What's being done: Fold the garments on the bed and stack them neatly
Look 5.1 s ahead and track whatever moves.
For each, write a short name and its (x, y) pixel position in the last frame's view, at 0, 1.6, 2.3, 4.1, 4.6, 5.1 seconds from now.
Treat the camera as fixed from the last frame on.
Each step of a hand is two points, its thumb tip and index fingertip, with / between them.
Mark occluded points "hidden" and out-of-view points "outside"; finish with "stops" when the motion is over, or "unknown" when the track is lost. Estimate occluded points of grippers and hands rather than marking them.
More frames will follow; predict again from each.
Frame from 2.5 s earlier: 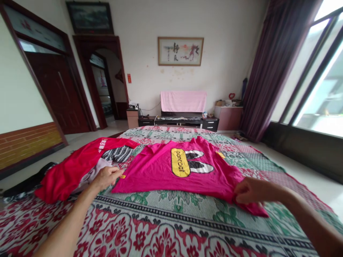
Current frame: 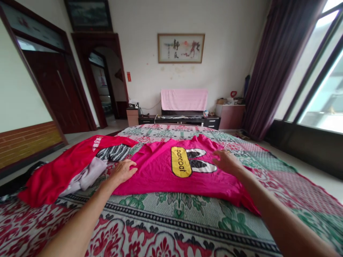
left hand: (135, 168)/(136, 166) (144, 139)/(141, 134) (134, 164)/(136, 159) (114, 188)/(112, 192) unknown
right hand: (216, 159)/(213, 155) (196, 164)/(194, 161) (185, 170)/(184, 164) (204, 192)/(204, 197) unknown

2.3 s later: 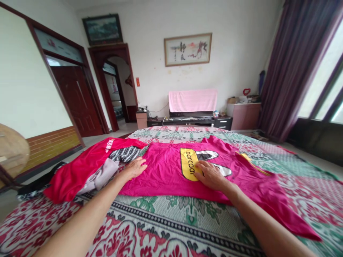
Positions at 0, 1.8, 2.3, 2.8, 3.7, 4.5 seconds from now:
left hand: (144, 165)/(145, 160) (125, 188)/(124, 192) unknown
right hand: (196, 173)/(195, 166) (218, 197)/(218, 203) unknown

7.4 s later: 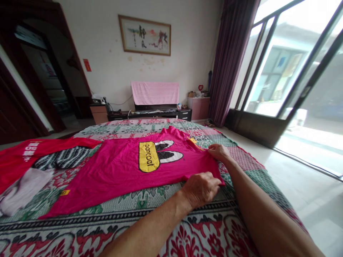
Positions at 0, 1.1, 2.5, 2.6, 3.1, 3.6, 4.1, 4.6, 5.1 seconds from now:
left hand: (220, 185)/(219, 184) (175, 170)/(171, 163) stops
right hand: (209, 150)/(209, 149) (194, 138)/(195, 142) (190, 142)/(189, 143) (191, 143)/(190, 145) (189, 144)/(190, 147) (188, 144)/(187, 146) (184, 139)/(188, 146) (186, 143)/(188, 145) (191, 140)/(194, 144)

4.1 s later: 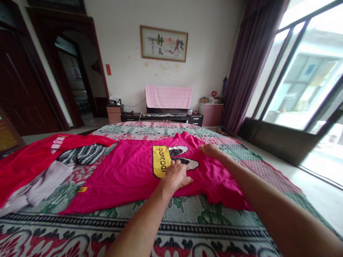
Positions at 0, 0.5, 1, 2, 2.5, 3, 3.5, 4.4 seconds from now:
right hand: (200, 147)/(204, 155) (202, 151)/(203, 153) (207, 149)/(210, 153) (210, 146)/(208, 147) (207, 151)/(205, 153) (213, 152)/(210, 153) (214, 161)/(213, 163) (200, 157)/(197, 152)

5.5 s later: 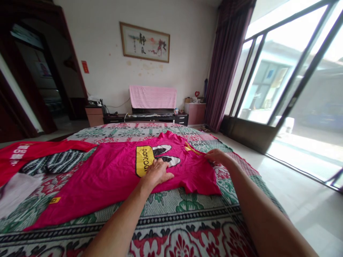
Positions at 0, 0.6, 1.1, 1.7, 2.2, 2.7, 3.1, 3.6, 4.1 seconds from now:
right hand: (205, 156)/(206, 160) (203, 155)/(205, 160) (204, 155)/(209, 160) (197, 154)/(193, 154) (187, 159)/(185, 152) (206, 158)/(203, 159) (207, 166)/(204, 167) (208, 163)/(206, 166) (216, 151)/(217, 156)

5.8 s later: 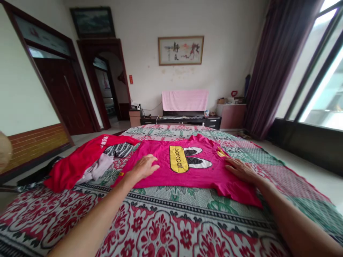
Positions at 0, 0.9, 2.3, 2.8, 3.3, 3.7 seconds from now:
left hand: (158, 166)/(158, 161) (135, 180)/(134, 168) (119, 187)/(124, 176) (116, 178)/(119, 174) (117, 179)/(121, 176) (115, 185)/(120, 178)
right hand: (226, 165)/(223, 160) (205, 178)/(202, 168) (205, 179)/(202, 168) (205, 179)/(202, 168) (207, 179)/(209, 181) (218, 177)/(219, 180)

